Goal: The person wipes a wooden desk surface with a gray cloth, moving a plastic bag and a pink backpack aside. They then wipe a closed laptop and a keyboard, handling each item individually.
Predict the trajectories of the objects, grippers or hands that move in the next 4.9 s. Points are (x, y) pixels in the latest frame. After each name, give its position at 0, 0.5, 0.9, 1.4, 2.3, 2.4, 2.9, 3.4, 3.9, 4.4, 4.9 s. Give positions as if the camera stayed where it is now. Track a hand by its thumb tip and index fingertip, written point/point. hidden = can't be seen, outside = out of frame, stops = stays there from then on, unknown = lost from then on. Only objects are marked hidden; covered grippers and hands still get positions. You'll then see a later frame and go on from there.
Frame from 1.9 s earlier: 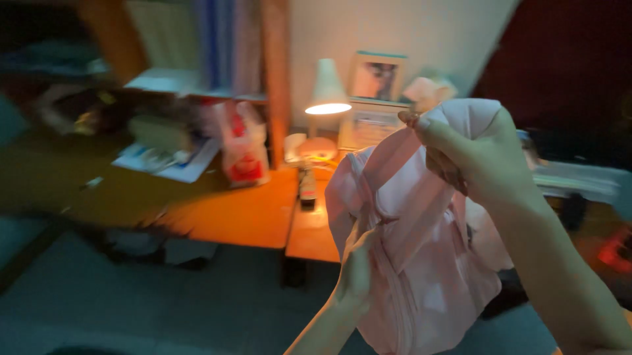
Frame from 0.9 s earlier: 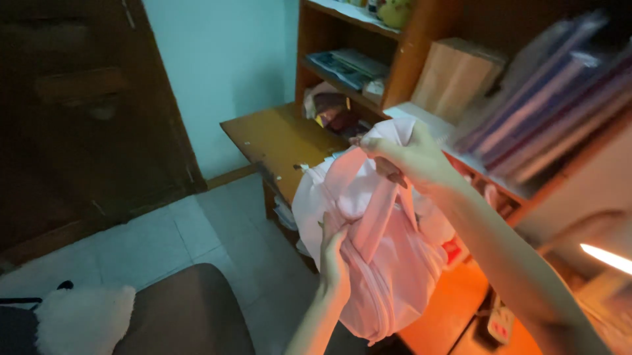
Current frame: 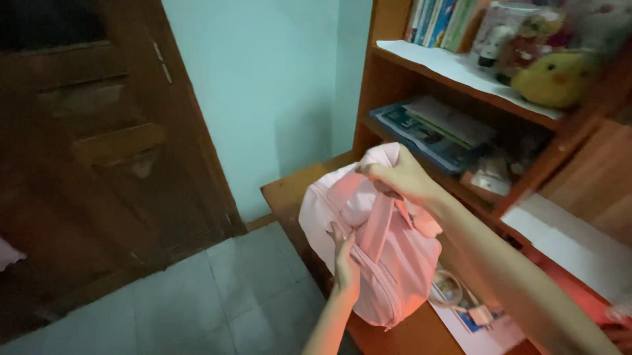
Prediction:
pink backpack: (373, 242) (345, 211) (345, 203) (354, 207) (377, 227) (377, 227) (377, 227) hidden hidden hidden hidden
left hand: (348, 230)/(330, 223) (341, 224)/(323, 222) (344, 218)/(326, 218) (353, 224)/(335, 209) (509, 345)/(508, 320) outside unknown
right hand: (360, 170)/(383, 177) (338, 161)/(358, 166) (354, 152)/(350, 156) (391, 181)/(400, 154) outside outside unknown

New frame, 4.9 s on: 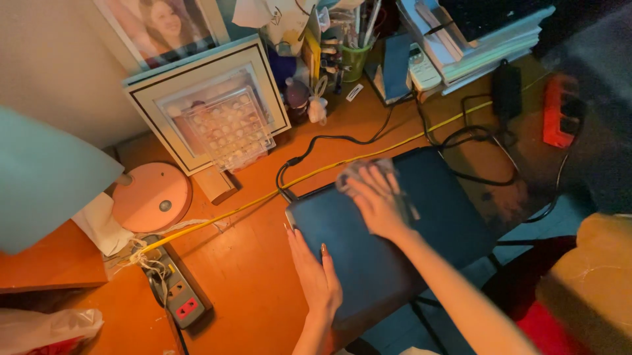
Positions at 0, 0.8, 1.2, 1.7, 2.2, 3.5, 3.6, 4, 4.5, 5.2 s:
gray cloth: (375, 185) (385, 189) (390, 197) (437, 186) (346, 241) (424, 200) (455, 192) (356, 225) (398, 161) (327, 226)
left hand: (322, 250)/(296, 231) (324, 253)/(299, 233) (320, 259)/(290, 238) (350, 271)/(320, 254) (336, 313)/(303, 297) (381, 289)/(352, 270) (376, 281)/(346, 266) (358, 265)/(324, 250) (339, 221)/(318, 202) (342, 268)/(307, 256)
right hand: (358, 195)/(348, 180) (371, 199)/(362, 183) (374, 206)/(371, 188) (430, 193)/(427, 177) (353, 271)/(344, 251) (448, 226)/(438, 208) (479, 203)/(472, 185) (369, 256)/(355, 240) (397, 163)/(389, 150) (336, 247)/(322, 235)

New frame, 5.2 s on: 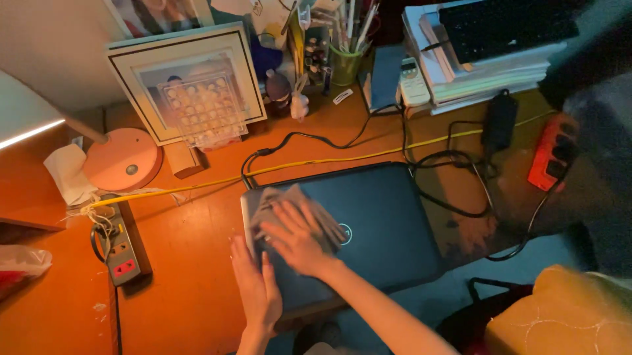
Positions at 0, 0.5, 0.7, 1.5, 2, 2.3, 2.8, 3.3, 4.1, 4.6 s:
gray cloth: (294, 217) (400, 224) (323, 250) (369, 171) (321, 129) (329, 126) (357, 127) (371, 121) (411, 161) (493, 246)
left hand: (265, 260)/(238, 239) (289, 261)/(272, 235) (271, 257)/(253, 232) (295, 188)/(290, 167) (292, 160)/(290, 142) (294, 161)/(291, 144) (289, 167)/(282, 151) (291, 168)/(284, 151) (285, 165)/(275, 147) (368, 204)/(373, 177)
right hand: (272, 240)/(262, 225) (372, 235)/(372, 215) (299, 274)/(289, 257) (351, 182)/(348, 165) (305, 136)/(299, 126) (323, 144)/(307, 133) (333, 134)/(333, 125) (361, 126)/(350, 118) (414, 161)/(405, 150) (485, 257)/(491, 238)

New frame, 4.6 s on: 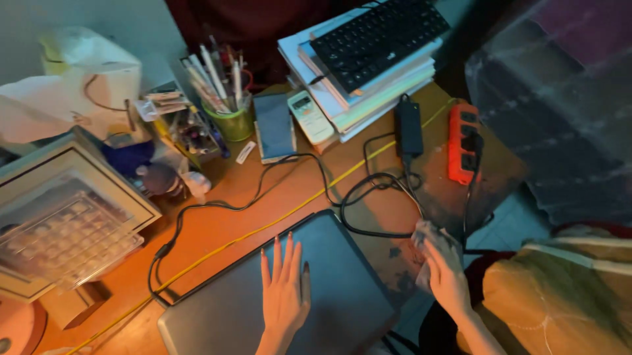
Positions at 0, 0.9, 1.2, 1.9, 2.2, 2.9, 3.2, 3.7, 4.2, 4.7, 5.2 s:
gray cloth: (431, 247) (410, 249) (457, 236) (499, 198) (526, 188) (535, 186) (539, 211) (460, 201) (453, 167) (453, 155) (452, 144)
black power adapter: (409, 128) (409, 128) (409, 128) (409, 128) (409, 128) (409, 128) (412, 167) (403, 187) (394, 201) (402, 193) (410, 190)
left hand: (306, 269)/(299, 241) (322, 270)/(314, 241) (328, 274)/(317, 246) (404, 228)/(397, 202) (430, 233)/(434, 211) (436, 207)/(432, 175) (437, 176)/(435, 140) (429, 193)/(400, 170) (406, 202)/(362, 197) (411, 202)/(368, 191) (414, 208)/(380, 188)
right hand: (429, 260)/(426, 239) (411, 276)/(393, 250) (454, 244)/(447, 226) (488, 206)/(489, 183) (508, 190)/(503, 169) (518, 187)/(520, 167) (522, 229)/(515, 201) (469, 211)/(462, 193) (456, 187)/(443, 160) (443, 175)/(441, 144) (461, 127)/(453, 108)

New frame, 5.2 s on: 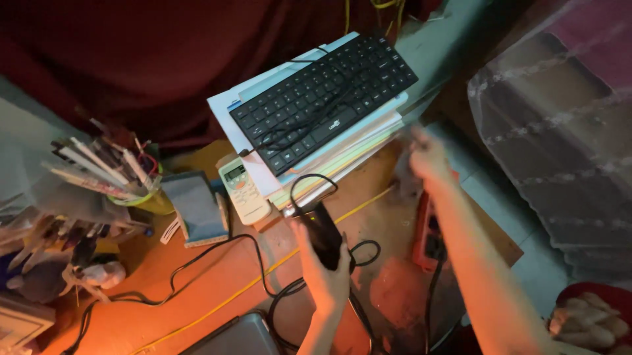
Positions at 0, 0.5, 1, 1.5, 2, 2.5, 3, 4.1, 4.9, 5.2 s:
gray cloth: (410, 168) (487, 230) (493, 236) (472, 229) (460, 228) (441, 221) (459, 264) (313, 271) (324, 280) (308, 248)
black power adapter: (322, 235) (374, 186) (383, 177) (354, 205) stops
orange power strip: (430, 232) (430, 232) (430, 232) (442, 170) (421, 193) (414, 199) (416, 198) (409, 185) stops
looped black power cable: (311, 316) (311, 316) (311, 316) (311, 316) (311, 316) (311, 316) (311, 316) (309, 292) (338, 240) (338, 253)
left hand: (341, 246)/(299, 225) (377, 206)/(382, 177) (381, 199)/(389, 172) (433, 216)/(424, 174) (435, 235)/(382, 183) (424, 222)/(358, 185) (413, 244)/(394, 191) (270, 276)/(261, 268) (322, 194)/(328, 179) (333, 204)/(340, 177)
right hand: (418, 150)/(414, 128) (467, 251)/(462, 226) (470, 254)/(467, 229) (464, 253)/(451, 230) (451, 248)/(446, 227) (402, 227)/(393, 232) (442, 290)/(424, 273) (323, 282)/(293, 269) (338, 304)/(328, 279) (298, 241)/(290, 227)

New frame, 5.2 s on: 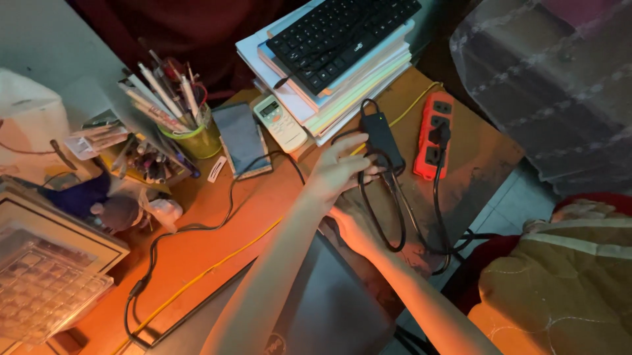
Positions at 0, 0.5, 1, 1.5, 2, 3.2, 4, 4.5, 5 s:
gray cloth: (341, 219) (407, 275) (388, 220) (433, 276) (369, 222) (407, 70) (425, 91) (470, 94) (488, 121)
black keyboard: (342, 35) (342, 35) (342, 35) (342, 35) (342, 35) (329, 31) (347, 56) (390, 19) (415, 45)
looped black power cable: (381, 202) (385, 211) (399, 223) (382, 222) (342, 208) stops
left hand: (369, 158)/(368, 137) (347, 190)/(347, 178) (363, 200)/(360, 180) (337, 215)/(339, 203) (302, 208)/(308, 195) (322, 85)/(306, 79) (237, 89)/(236, 97) (240, 66)/(270, 72) (270, 69)/(295, 85)
right hand: (331, 213)/(319, 203) (417, 293)/(398, 271) (391, 235)/(390, 213) (440, 289)/(426, 260) (372, 236)/(357, 220) (392, 27)/(390, 43) (431, 39)/(424, 47) (487, 32)/(467, 45) (514, 51)/(490, 74)

